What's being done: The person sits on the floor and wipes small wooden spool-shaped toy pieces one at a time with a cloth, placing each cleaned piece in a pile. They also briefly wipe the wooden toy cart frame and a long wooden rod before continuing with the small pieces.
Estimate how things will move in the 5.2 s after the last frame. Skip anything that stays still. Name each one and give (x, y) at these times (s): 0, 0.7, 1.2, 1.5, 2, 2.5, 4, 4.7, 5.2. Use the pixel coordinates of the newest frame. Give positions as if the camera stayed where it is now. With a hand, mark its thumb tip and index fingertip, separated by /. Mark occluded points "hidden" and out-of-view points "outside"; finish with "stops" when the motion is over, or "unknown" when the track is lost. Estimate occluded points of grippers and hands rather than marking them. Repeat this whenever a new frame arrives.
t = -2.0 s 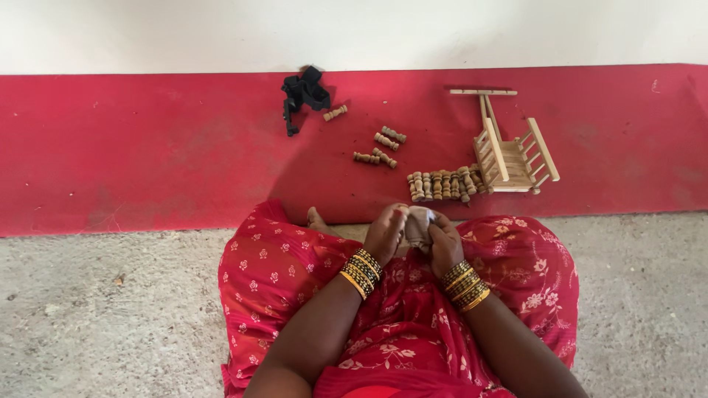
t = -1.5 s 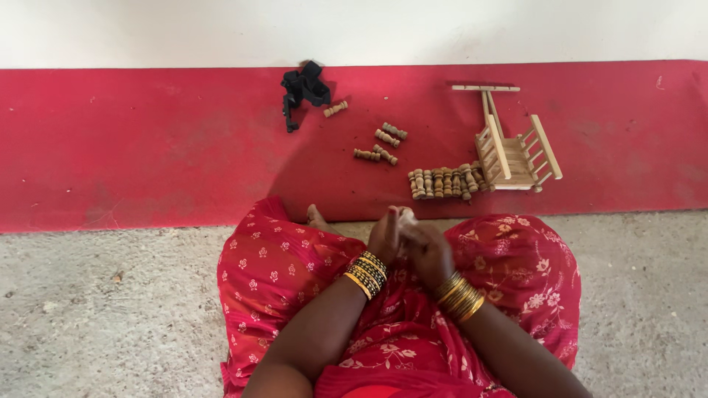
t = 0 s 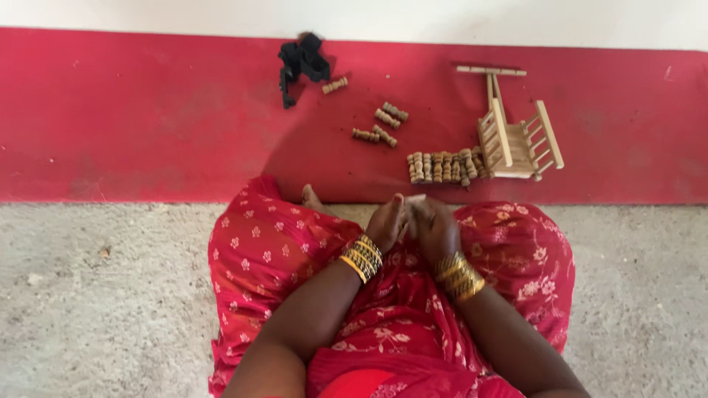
small pale wiping cloth: (414, 207) (404, 219) (419, 210) (434, 205) (422, 200) (412, 206) (413, 210) (392, 230) (394, 233)
turned wooden spool piece: hidden hidden hidden (402, 209) (404, 211) hidden hidden (393, 169) (407, 164)
left hand: (395, 193)/(407, 213) (394, 198)/(409, 205) (412, 204)/(415, 214) (396, 195)/(409, 190) (398, 199)/(411, 208) (400, 195)/(411, 206) (405, 197)/(411, 174) (392, 154)/(393, 152) (421, 153)/(416, 153)
right hand: (414, 212)/(411, 207) (409, 219)/(405, 211) (423, 203)/(422, 195) (439, 194)/(432, 190) (417, 202)/(416, 203) (417, 205)/(416, 198) (413, 210)/(405, 203) (396, 222)/(389, 222) (401, 224)/(393, 220)

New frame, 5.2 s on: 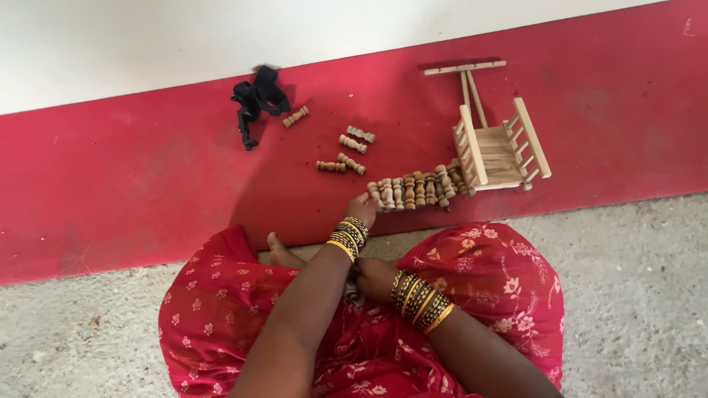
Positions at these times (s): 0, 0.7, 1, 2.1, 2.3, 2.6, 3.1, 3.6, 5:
small pale wiping cloth: (353, 290) (343, 283) (343, 278) (355, 248) (367, 240) (357, 248) (348, 260) (356, 258) (385, 234)
turned wooden spool piece: (331, 167) (331, 167) (334, 167) (347, 227) (351, 242) (351, 241) (352, 241) (353, 241) (345, 228)
left hand: (378, 191)/(376, 189) (341, 179)/(316, 160) (347, 163)/(310, 147) (337, 241)/(353, 240) (336, 251)/(346, 239) (333, 249)/(346, 238) (330, 248)/(341, 234) (330, 247)/(347, 238) (346, 245)/(321, 204)
right hand: (358, 279)/(353, 274) (353, 279)/(344, 275) (351, 273)/(341, 267) (354, 249)/(353, 237) (365, 248)/(367, 231) (355, 257)/(357, 246) (357, 266)/(351, 244) (362, 273)/(357, 243) (389, 239)/(380, 225)

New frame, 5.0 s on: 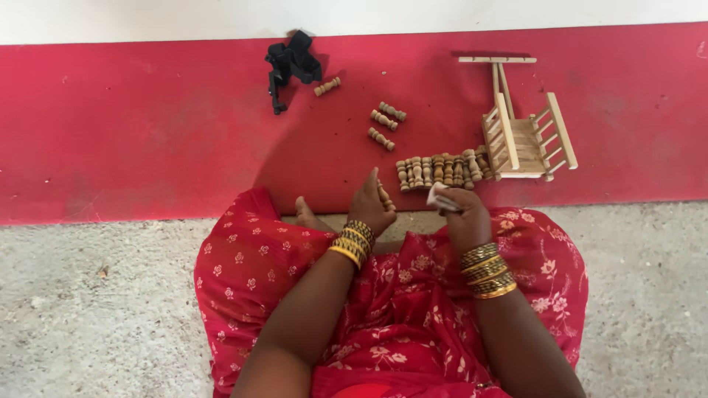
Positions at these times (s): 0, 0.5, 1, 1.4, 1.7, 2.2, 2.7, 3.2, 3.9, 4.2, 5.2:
small pale wiping cloth: (441, 199) (443, 187) (427, 185) (416, 185) (423, 181) (413, 190) (405, 201) (404, 202) (413, 224) (400, 228) (431, 167)
turned wooden spool piece: (385, 197) (395, 176) (390, 170) stops
turned wooden spool piece: (382, 139) (382, 139) (382, 139) (377, 138) (374, 138) (381, 162) (390, 193) (392, 196) (415, 242) (410, 246) (384, 181)
left hand: (392, 210)/(373, 167) (395, 186)/(386, 147) (393, 138)/(366, 112) (391, 134)/(368, 109) (369, 115)/(377, 116) (397, 183)/(413, 188) (385, 191)/(402, 198) (380, 194)/(396, 203) (412, 273)/(400, 199) (404, 275)/(390, 192) (386, 187)/(381, 152)
right hand: (445, 204)/(438, 190) (441, 190)/(435, 176) (426, 195)/(421, 178) (417, 193)/(410, 178) (421, 187)/(417, 173) (419, 203)/(415, 180) (418, 220)/(408, 193) (416, 224)/(408, 197) (411, 252)/(412, 223) (403, 238)/(395, 229) (438, 176)/(431, 155)

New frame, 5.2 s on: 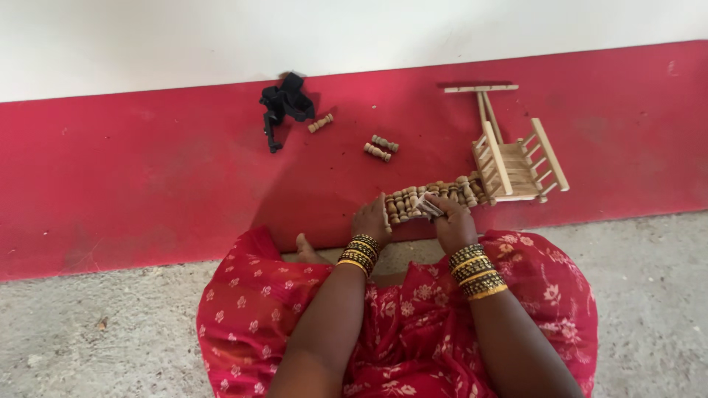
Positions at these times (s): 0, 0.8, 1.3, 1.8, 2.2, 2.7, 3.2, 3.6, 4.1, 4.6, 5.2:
small pale wiping cloth: (429, 206) (408, 194) (398, 200) (398, 203) (401, 196) (389, 204) (382, 223) (389, 227) (401, 230) (397, 233) (405, 240)
turned wooden spool piece: (320, 123) (320, 123) (326, 128) (348, 121) (334, 139) (373, 223) (377, 227) (381, 230) (386, 234) (384, 236) (381, 239)
left hand: (387, 225)/(379, 192) (358, 142)/(331, 119) (320, 131)/(314, 126) (355, 134)/(355, 118) (333, 150)/(337, 128) (358, 210)/(375, 215) (360, 223)/(374, 224) (377, 223)/(392, 239) (391, 243)/(382, 238) (395, 248)/(386, 244) (378, 224)/(382, 214)
right hand: (437, 214)/(428, 195) (414, 204)/(407, 186) (401, 207)/(394, 192) (401, 211)/(393, 194) (403, 205)/(399, 188) (391, 219)/(388, 201) (390, 234)/(375, 229) (401, 241)/(391, 226) (412, 241)/(404, 225) (407, 242)/(397, 232) (417, 250)/(403, 242)

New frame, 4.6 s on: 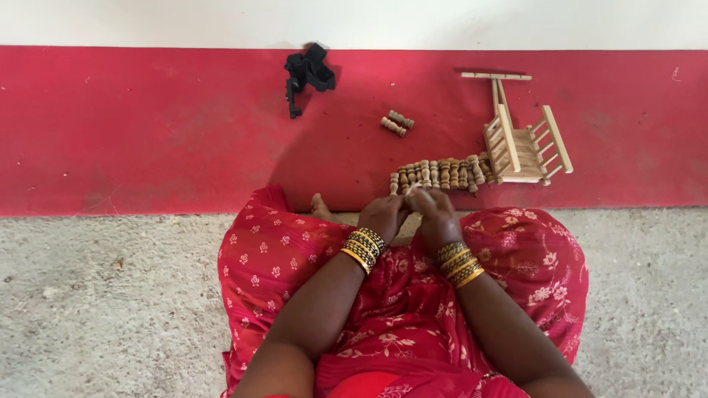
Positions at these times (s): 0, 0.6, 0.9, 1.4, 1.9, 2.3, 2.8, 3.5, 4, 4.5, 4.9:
small pale wiping cloth: (415, 193) (420, 203) (413, 204) (436, 191) (447, 164) (434, 161) (430, 160) (434, 170) (397, 192) (411, 195) (409, 196)
turned wooden spool piece: (400, 199) (397, 202) (397, 203) (387, 184) (393, 184) stops
turned wooden spool piece: (393, 126) (393, 126) (393, 126) (393, 126) (393, 126) (393, 126) (392, 131) hidden hidden (392, 201) (393, 202)
turned wooden spool piece: (400, 119) (400, 119) (400, 119) (400, 119) (400, 119) (400, 119) (398, 125) (370, 156) (394, 140) stops
left hand: (411, 208)/(402, 205) (397, 186)/(399, 179) (389, 186)/(389, 178) (390, 181)/(383, 173) (391, 172)/(374, 164) (414, 141)/(382, 116) (406, 134)/(407, 122) (371, 168)/(357, 130) (382, 180)/(393, 187) (380, 186)/(402, 188) (377, 185)/(396, 184)
right hand: (423, 203)/(414, 192) (430, 213)/(418, 205) (420, 213)/(405, 204) (446, 197)/(436, 182) (453, 175)/(448, 159) (445, 174)/(437, 157) (440, 171)/(433, 154) (439, 176)/(432, 161) (403, 202)/(397, 180) (414, 204)/(407, 183) (414, 209)/(406, 190)

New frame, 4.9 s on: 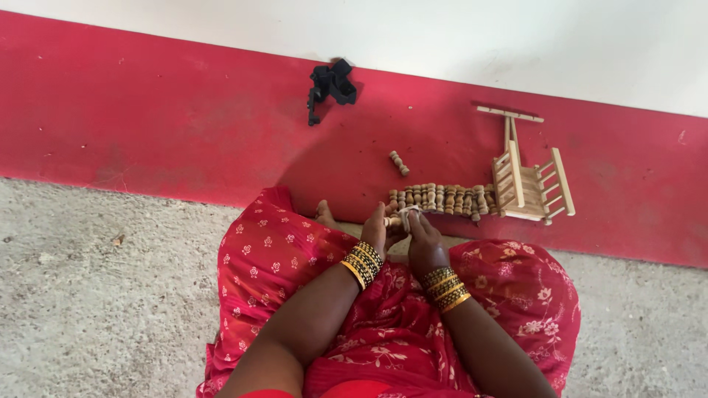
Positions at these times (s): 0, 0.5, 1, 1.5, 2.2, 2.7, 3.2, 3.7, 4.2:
small pale wiping cloth: (409, 217) (427, 214) (408, 217) (434, 215) (434, 192) (421, 194) (413, 192) (416, 212) (427, 219)
turned wooden spool piece: (393, 221) (403, 219) (403, 209) hidden hidden hidden hidden hidden hidden
turned wooden spool piece: (399, 163) (399, 163) (399, 163) (399, 163) (399, 163) (420, 155) (412, 200) (402, 209) (418, 223)
left hand: (380, 202)/(399, 204) (419, 226)/(395, 191) (428, 249)/(399, 184) (406, 206)/(379, 173) (414, 182)/(389, 155) (424, 168)/(406, 135) (388, 192)/(403, 207) (392, 196)/(399, 204) (425, 246)/(402, 192)
right hand: (413, 230)/(408, 211) (437, 224)/(432, 208) (413, 235)/(406, 222) (443, 224)/(432, 209) (442, 203)/(434, 187) (431, 206)/(422, 189) (422, 207)/(416, 189) (426, 222)/(419, 209) (435, 223)/(423, 212)

